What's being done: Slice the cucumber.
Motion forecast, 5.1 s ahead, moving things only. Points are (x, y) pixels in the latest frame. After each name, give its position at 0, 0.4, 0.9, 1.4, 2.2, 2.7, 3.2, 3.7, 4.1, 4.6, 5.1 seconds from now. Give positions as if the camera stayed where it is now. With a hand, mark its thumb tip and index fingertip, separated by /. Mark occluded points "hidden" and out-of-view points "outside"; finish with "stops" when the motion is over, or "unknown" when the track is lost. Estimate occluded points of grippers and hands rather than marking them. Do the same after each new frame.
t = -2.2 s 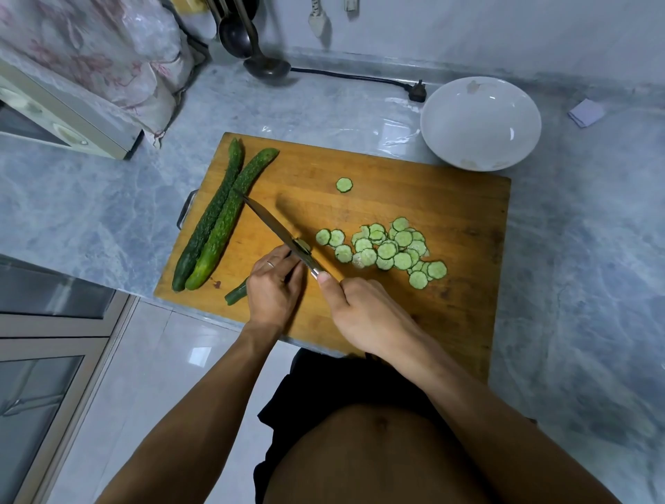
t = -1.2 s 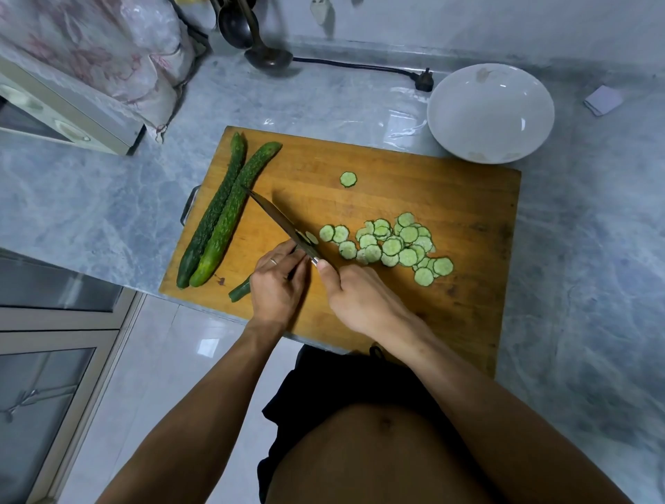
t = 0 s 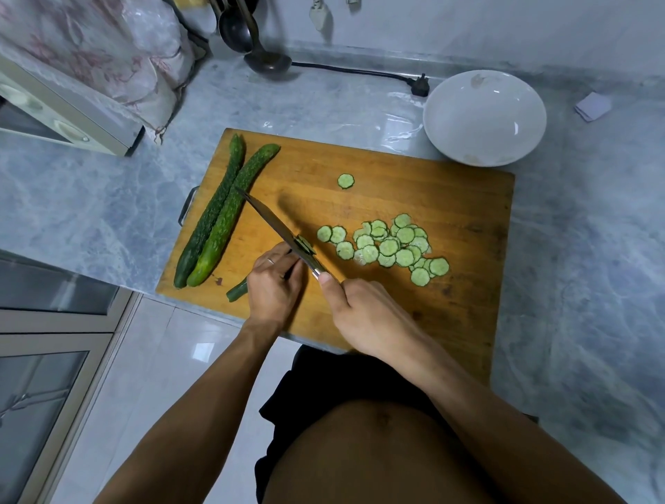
kitchen knife: (286, 235) (287, 228) (289, 233) (283, 237) (283, 229) (285, 228) (281, 239) (280, 238) (280, 229) (285, 238) (273, 243)
right hand: (320, 271)/(344, 317) (317, 258)/(342, 304) (322, 266)/(343, 311) (319, 270)/(340, 319) (314, 257)/(336, 305) (316, 255)/(340, 302) (318, 272)/(339, 318) (313, 271)/(334, 318) (309, 258)/(326, 303) (320, 272)/(337, 320) (309, 279)/(332, 327)

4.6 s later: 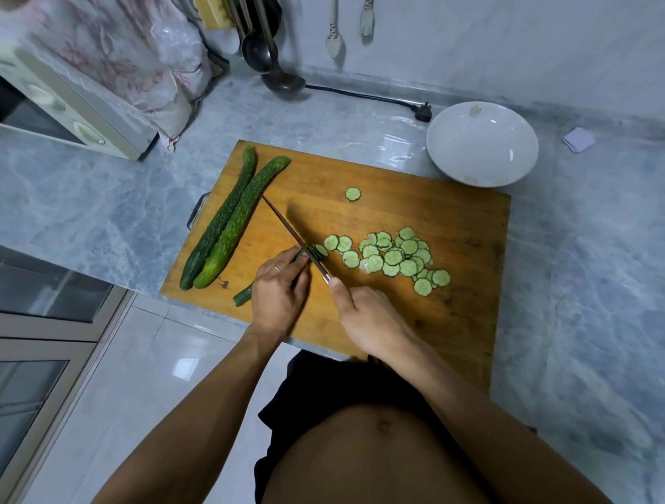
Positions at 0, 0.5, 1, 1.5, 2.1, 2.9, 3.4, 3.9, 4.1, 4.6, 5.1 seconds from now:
kitchen knife: (299, 241) (289, 245) (289, 239) (289, 235) (331, 225) (306, 236) (302, 239) (298, 231) (302, 227) (331, 226) (302, 237)
right hand: (331, 275)/(345, 322) (323, 280)/(341, 329) (319, 272)/(338, 321) (318, 265)/(331, 311) (353, 256)/(357, 304) (340, 272)/(361, 320) (336, 276)/(351, 324) (329, 263)/(342, 310) (329, 261)/(342, 305) (356, 256)/(362, 306) (337, 273)/(353, 321)

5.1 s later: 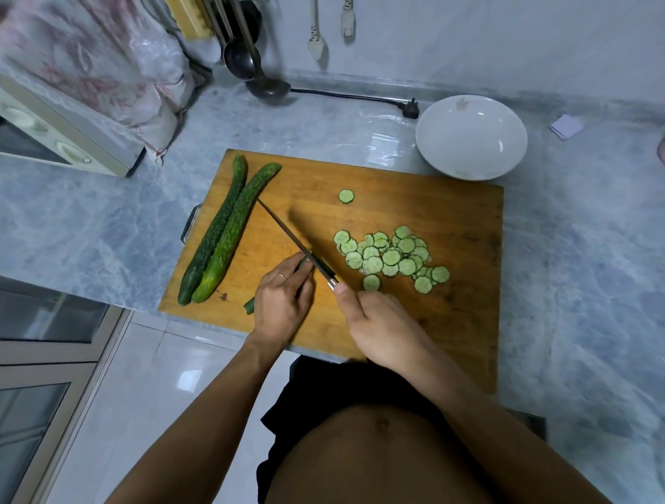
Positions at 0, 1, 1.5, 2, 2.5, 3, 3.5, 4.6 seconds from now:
right hand: (337, 279)/(357, 326) (327, 274)/(340, 317) (344, 271)/(354, 320) (338, 288)/(359, 333) (335, 285)/(356, 331) (327, 278)/(338, 320) (338, 282)/(351, 327) (334, 287)/(356, 334)

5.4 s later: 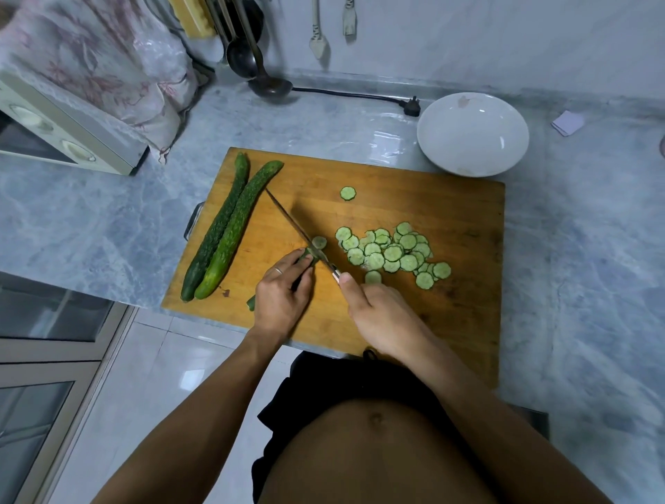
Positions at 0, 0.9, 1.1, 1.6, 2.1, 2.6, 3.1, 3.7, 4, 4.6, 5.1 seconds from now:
kitchen knife: (306, 237) (294, 236) (297, 238) (294, 247) (294, 240) (301, 244) (293, 246) (297, 236) (305, 242) (293, 250) (305, 231)
right hand: (341, 269)/(358, 320) (322, 265)/(339, 312) (327, 265)/(345, 312) (327, 279)/(351, 325) (320, 265)/(336, 312) (335, 275)/(353, 323) (327, 277)/(348, 325) (327, 265)/(342, 312) (337, 273)/(349, 322) (323, 282)/(346, 327) (335, 258)/(345, 306)

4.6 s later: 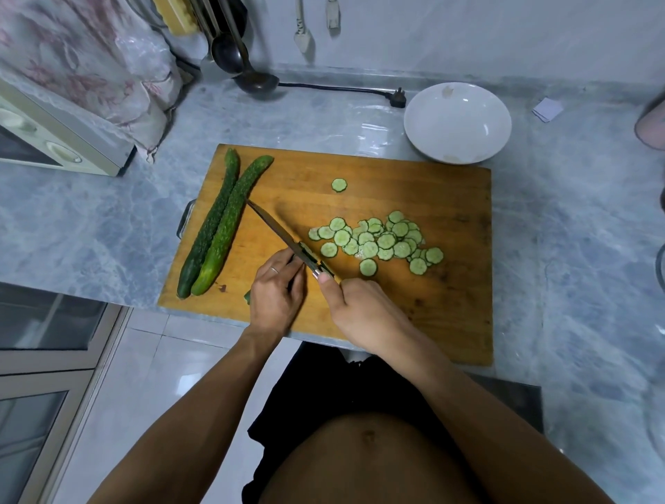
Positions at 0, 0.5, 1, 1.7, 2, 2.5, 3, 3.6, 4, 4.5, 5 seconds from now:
kitchen knife: (289, 240) (300, 221) (279, 234) (279, 229) (283, 237) (277, 240) (280, 234) (321, 246) (320, 256) (339, 260) (330, 253)
partly cut cucumber: (274, 275) (278, 272) (270, 269) (269, 268) (270, 269) (268, 269) (269, 269) (269, 259) hidden hidden hidden
pile of cucumber slices: (380, 240) (381, 239) (370, 241) (370, 241) (370, 241) (370, 241) (370, 241) (382, 245) (391, 244) (392, 245) (396, 242)
left hand: (294, 270)/(301, 259) (297, 270)/(301, 255) (293, 266)/(299, 257) (292, 268)/(298, 254) (292, 266)/(299, 253) (290, 267)/(299, 262) (291, 267)/(297, 257) (291, 231)/(289, 218) (355, 237)/(353, 228) (325, 237)/(345, 234) (337, 251)/(376, 253)
right hand: (320, 269)/(344, 313) (330, 246)/(343, 293) (312, 269)/(328, 318) (307, 263)/(317, 310) (310, 276)/(324, 323) (306, 285)/(317, 332) (306, 275)/(318, 320) (333, 285)/(368, 297) (333, 292)/(368, 295) (350, 298)/(382, 296) (344, 293)/(378, 294)

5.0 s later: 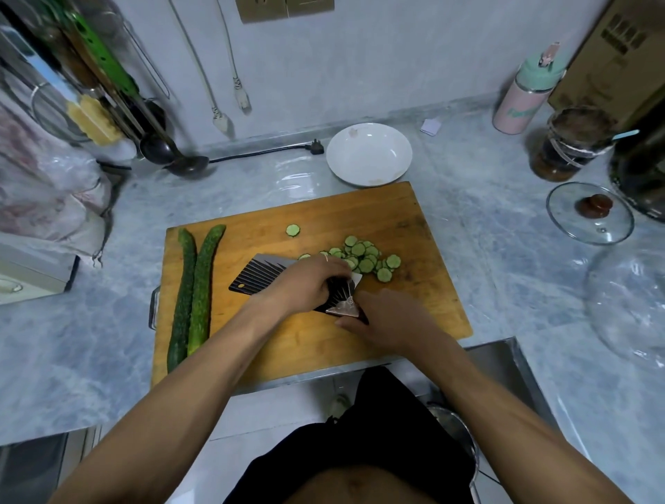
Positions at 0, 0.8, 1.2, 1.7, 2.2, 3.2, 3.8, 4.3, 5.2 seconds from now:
kitchen knife: (310, 287) (274, 271) (262, 303) (257, 295) (255, 284) (254, 292) (252, 284) (268, 280) (255, 290)
pile of cucumber slices: (361, 259) (334, 266) stops
left hand: (314, 283)/(347, 274) (281, 313)/(279, 296) (279, 317)/(283, 310) (275, 311)/(278, 307) stops
right hand: (335, 316)/(362, 307) (311, 302)/(340, 333) (305, 334)/(335, 366) (295, 322)/(324, 360) (290, 309)/(319, 343) (294, 319)/(320, 357) (288, 308)/(309, 341) (303, 307)/(325, 348) (293, 317)/(321, 353)

